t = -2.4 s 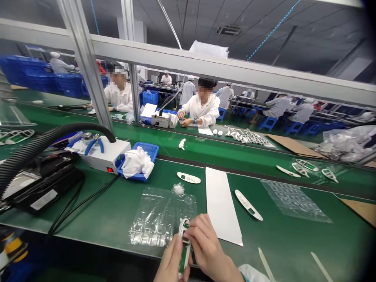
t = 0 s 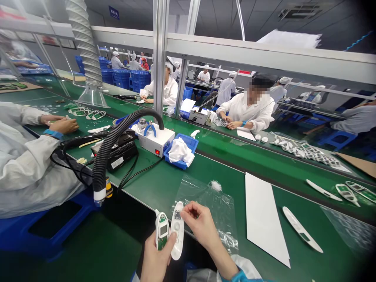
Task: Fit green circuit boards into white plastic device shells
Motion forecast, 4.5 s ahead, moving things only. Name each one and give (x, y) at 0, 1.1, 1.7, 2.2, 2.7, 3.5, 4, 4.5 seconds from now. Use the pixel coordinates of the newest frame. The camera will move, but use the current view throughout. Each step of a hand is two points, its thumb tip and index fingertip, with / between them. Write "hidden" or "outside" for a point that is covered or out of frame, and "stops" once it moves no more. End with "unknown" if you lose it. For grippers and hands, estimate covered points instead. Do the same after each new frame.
white device shell with green circuit board: (162, 232) (92, 242) (87, 234) (101, 247) (140, 227) (218, 239) (226, 188) (231, 162)
white oval front cover: (177, 230) (109, 225) (95, 226) (124, 238) (154, 238) (243, 249) (241, 189) (241, 163)
white device shell with green circuit board: (347, 193) (347, 193) (347, 193) (347, 193) (347, 193) (347, 193) (347, 193) (287, 158)
left hand: (178, 230)/(172, 243) (87, 230)/(106, 227) (81, 221)/(98, 223) (106, 235)/(114, 231) (144, 226)/(146, 217) unknown
right hand: (181, 212)/(184, 217) (113, 208)/(111, 218) (105, 205)/(99, 222) (139, 220)/(125, 235) (160, 237)/(151, 222) (234, 248)/(209, 227) (267, 178)/(257, 172) (273, 164)/(270, 160)

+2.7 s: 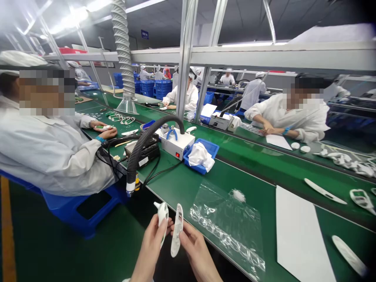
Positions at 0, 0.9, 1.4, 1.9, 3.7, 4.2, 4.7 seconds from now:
white device shell with green circuit board: (163, 219) (240, 247) (251, 197) (257, 171) (246, 165) hidden hidden
white oval front cover: (177, 230) (249, 257) (257, 202) (261, 174) (248, 167) hidden hidden
white device shell with green circuit board: (363, 201) (363, 201) (363, 201) (319, 178) outside outside outside
right hand: (181, 231)/(173, 217) (258, 259)/(230, 233) (307, 193)/(292, 185) (317, 179)/(314, 174) outside (337, 180)/(340, 181) (346, 214)/(351, 221)

